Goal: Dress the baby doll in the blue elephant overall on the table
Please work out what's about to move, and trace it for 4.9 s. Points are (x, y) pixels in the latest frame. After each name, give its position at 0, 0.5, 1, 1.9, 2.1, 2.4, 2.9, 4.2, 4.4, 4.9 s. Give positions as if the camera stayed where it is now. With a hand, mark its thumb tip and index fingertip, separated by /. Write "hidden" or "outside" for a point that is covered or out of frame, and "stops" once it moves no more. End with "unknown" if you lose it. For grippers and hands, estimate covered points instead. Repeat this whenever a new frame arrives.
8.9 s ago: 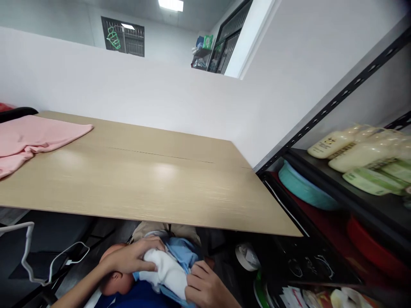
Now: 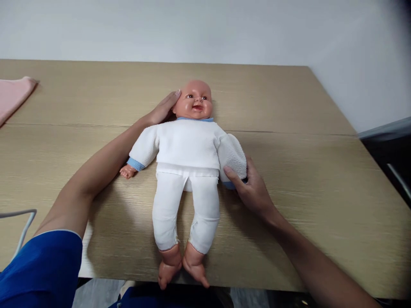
blue elephant overall: (231, 282) (231, 282) (231, 282) (231, 282) (211, 261) (210, 258) (209, 269) outside outside outside
right hand: (223, 166)/(228, 155) (223, 166)/(227, 156) (227, 163)/(231, 153) outside (221, 264)/(220, 258) (197, 284)/(198, 286) (226, 254)/(222, 252) outside outside outside

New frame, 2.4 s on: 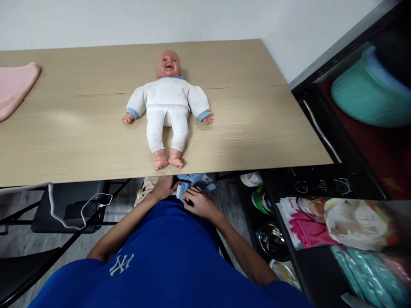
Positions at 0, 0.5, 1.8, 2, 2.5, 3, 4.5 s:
blue elephant overall: (194, 183) (192, 187) (177, 188) (167, 191) (169, 188) (173, 184) (176, 175)
left hand: (180, 182)/(178, 168) (175, 190)/(171, 181) (162, 190)/(165, 175) (163, 172)/(164, 165) (155, 186)/(162, 170) (162, 195)/(170, 173) (153, 179)/(165, 163)
right hand: (186, 198)/(187, 200) (203, 175)/(202, 178) (185, 175)/(179, 170) (178, 198)/(174, 182) (171, 182)/(162, 170) (172, 176)/(163, 167) unknown

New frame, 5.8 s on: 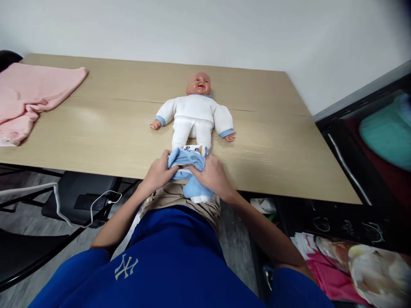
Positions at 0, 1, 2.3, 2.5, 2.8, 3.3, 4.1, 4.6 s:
blue elephant overall: (191, 167) (191, 162) (191, 151) (189, 152) (194, 151) (199, 157) (205, 152) (208, 147)
left hand: (178, 165)/(173, 161) (177, 162)/(174, 155) (173, 137)/(170, 139) (173, 135)/(168, 135) (189, 142)/(190, 127) (202, 153)/(203, 147) (190, 155)/(195, 151) (199, 152)/(199, 150)
right hand: (189, 163)/(190, 160) (189, 161)/(190, 154) (208, 150)/(208, 150) (204, 160)/(207, 159) (206, 152)/(198, 144) (215, 167)/(208, 162) (218, 154)/(209, 153) (229, 156)/(213, 152)

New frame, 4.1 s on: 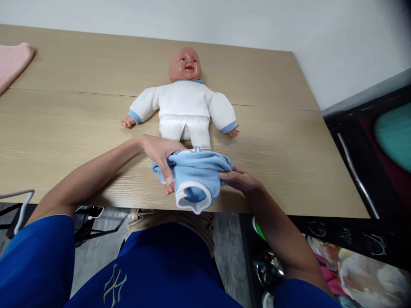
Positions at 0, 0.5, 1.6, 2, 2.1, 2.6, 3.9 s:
blue elephant overall: (195, 174) (198, 168) (200, 179) (204, 170) (204, 169) (196, 169) (183, 136)
left hand: (173, 189)/(182, 173) (187, 179)/(187, 171) (186, 179)/(193, 161) (194, 177)/(201, 157) (192, 173)/(199, 161) (197, 178)/(186, 158) unknown
right hand: (212, 176)/(200, 169) (226, 184)/(206, 169) (207, 188)/(210, 180) (209, 181)/(218, 166) (211, 179)/(217, 168) (212, 182)/(212, 164) (206, 119)/(210, 121)

